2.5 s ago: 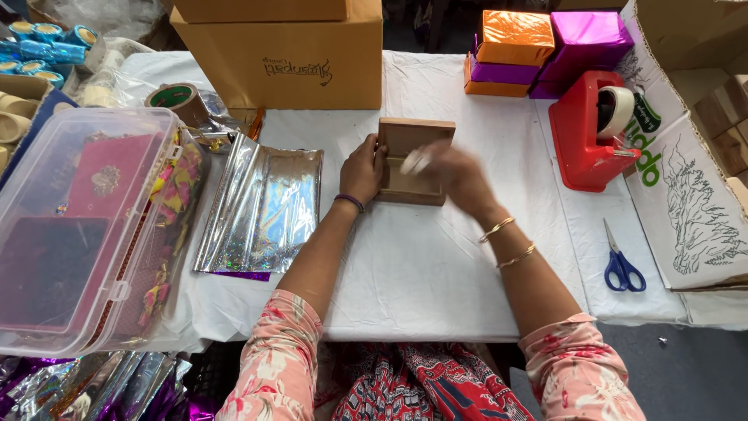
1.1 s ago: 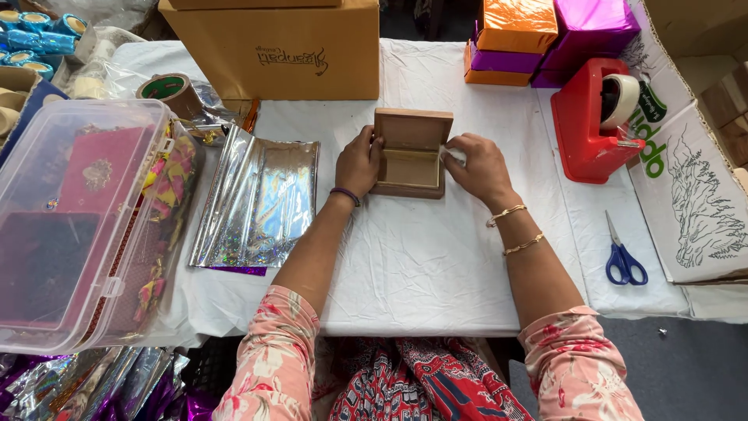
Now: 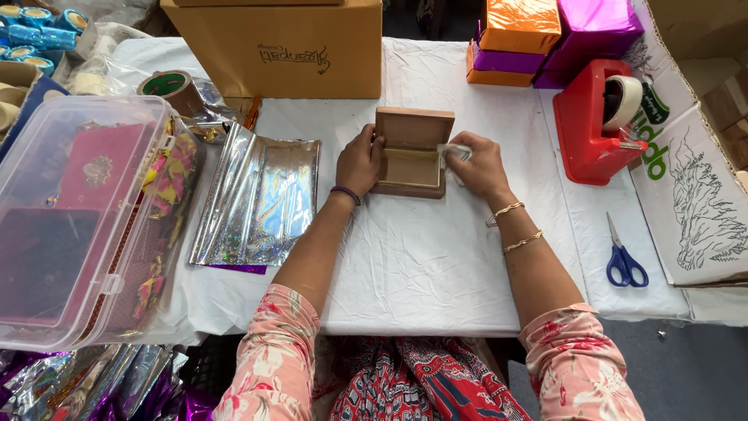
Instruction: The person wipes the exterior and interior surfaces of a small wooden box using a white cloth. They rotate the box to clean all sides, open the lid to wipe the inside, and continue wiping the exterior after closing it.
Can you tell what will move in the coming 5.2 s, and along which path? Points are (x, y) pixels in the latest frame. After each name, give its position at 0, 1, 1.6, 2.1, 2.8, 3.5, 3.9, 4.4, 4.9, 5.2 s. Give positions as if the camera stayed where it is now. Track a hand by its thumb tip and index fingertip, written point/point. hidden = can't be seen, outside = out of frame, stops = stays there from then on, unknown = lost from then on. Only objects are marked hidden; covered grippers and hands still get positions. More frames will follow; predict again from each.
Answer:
small hinged wooden box: (411, 154) (412, 153) (410, 167) (410, 167) (414, 171) (411, 171) (413, 170) stops
small white cloth: (453, 153) (454, 153) (494, 143) (449, 147) (429, 155) (420, 158) (435, 155) (438, 156) (441, 143) (449, 134)
left hand: (381, 136)/(378, 131) (381, 135)/(379, 131) (360, 117)/(381, 136) (406, 187)/(402, 137) (386, 160)/(401, 143) (391, 159)/(405, 144) (389, 158)/(405, 144) (388, 162)/(405, 144) (393, 159)/(404, 144) (399, 156)/(402, 142)
right hand: (447, 152)/(449, 149) (447, 153)/(449, 151) (480, 141)/(479, 140) (447, 142)/(448, 133) (437, 158)/(424, 148) (420, 163)/(413, 151) (437, 162)/(425, 148) (426, 155)/(424, 145) (440, 138)/(438, 136) (461, 137)/(450, 132)

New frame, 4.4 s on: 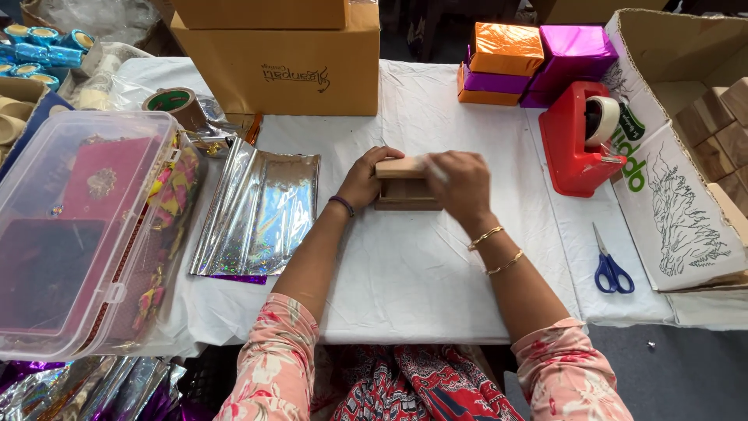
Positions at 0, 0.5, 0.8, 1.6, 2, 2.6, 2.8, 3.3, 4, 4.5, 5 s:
small hinged wooden box: (409, 185) (410, 185) (414, 182) (410, 181) (411, 180) (408, 183) (410, 178) (407, 182) (385, 147) (402, 135) (413, 136)
small white cloth: (434, 170) (436, 158) (444, 150) (453, 160) (442, 143) (415, 152) (440, 141) (420, 152) (403, 171) (440, 140) (461, 158)
left hand: (386, 176)/(402, 159) (391, 173)/(401, 158) (396, 170)/(399, 157) (397, 163)/(395, 158) (397, 163)/(395, 156) (391, 166)/(396, 160) (393, 163)/(396, 158) (394, 165)/(399, 158) (360, 134)/(353, 120) (364, 133)/(371, 127) (395, 162)/(396, 134)
right hand: (423, 168)/(421, 159) (436, 153)/(434, 152) (455, 153)/(445, 148) (444, 159)/(437, 154) (449, 143)/(439, 135) (427, 163)/(412, 147) (445, 154)/(435, 138) (423, 166)/(411, 145) (388, 190)/(394, 164) (432, 171)/(436, 146) (449, 170)/(446, 139)

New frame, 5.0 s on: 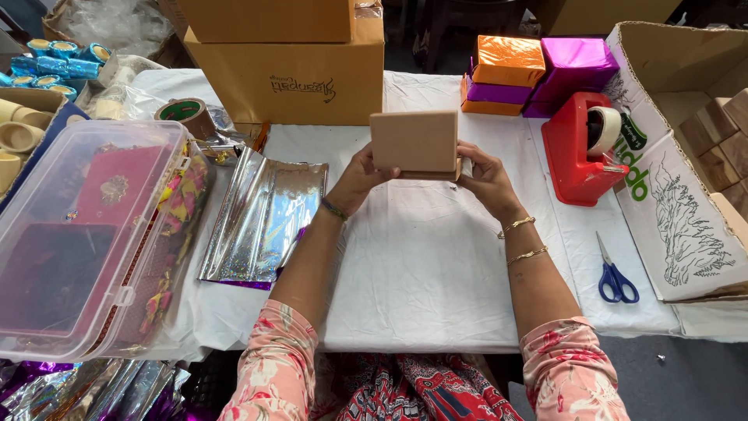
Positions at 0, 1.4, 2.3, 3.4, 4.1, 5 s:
small hinged wooden box: (415, 146) (438, 140) (440, 144) (441, 146) (425, 136) (435, 148)
small white cloth: (463, 167) (424, 142) (414, 154) (442, 139) (451, 133) (468, 130)
left hand: (397, 171)/(398, 145) (417, 181)/(417, 154) (413, 184)/(412, 149) (423, 179)/(417, 155) (416, 170)/(408, 148) (422, 176)/(416, 154)
right hand: (451, 180)/(447, 149) (417, 186)/(423, 143) (405, 200)/(403, 158) (419, 186)/(421, 144) (432, 180)/(437, 136) (438, 173)/(447, 134)

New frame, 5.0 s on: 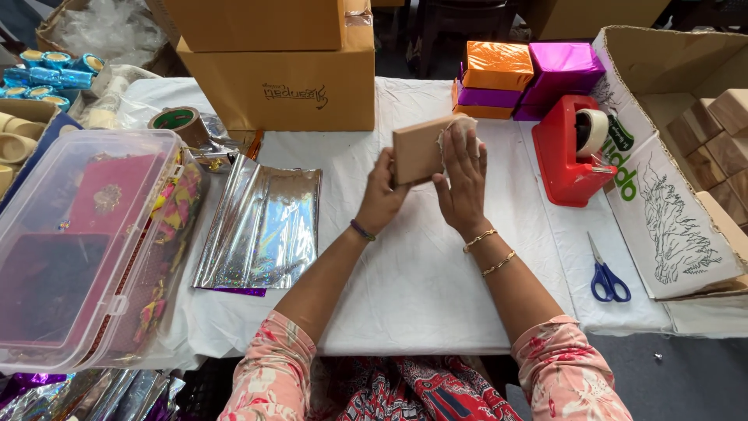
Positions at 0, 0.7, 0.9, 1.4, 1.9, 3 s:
small hinged wooden box: (428, 151) (429, 147) (438, 162) (454, 172) (456, 168) (418, 144)
small white cloth: (459, 132) (411, 162) (448, 135) (448, 144) hidden (424, 164)
left hand: (415, 179)/(409, 157) (406, 184)/(398, 152) (422, 192)/(417, 165) (431, 200)/(430, 173) (438, 212)/(430, 169) (420, 190)/(418, 170)
right hand: (431, 176)/(440, 137) (402, 204)/(399, 164) (427, 182)/(434, 141) (434, 180)/(435, 143) (496, 136)/(472, 142) (441, 182)/(433, 168)

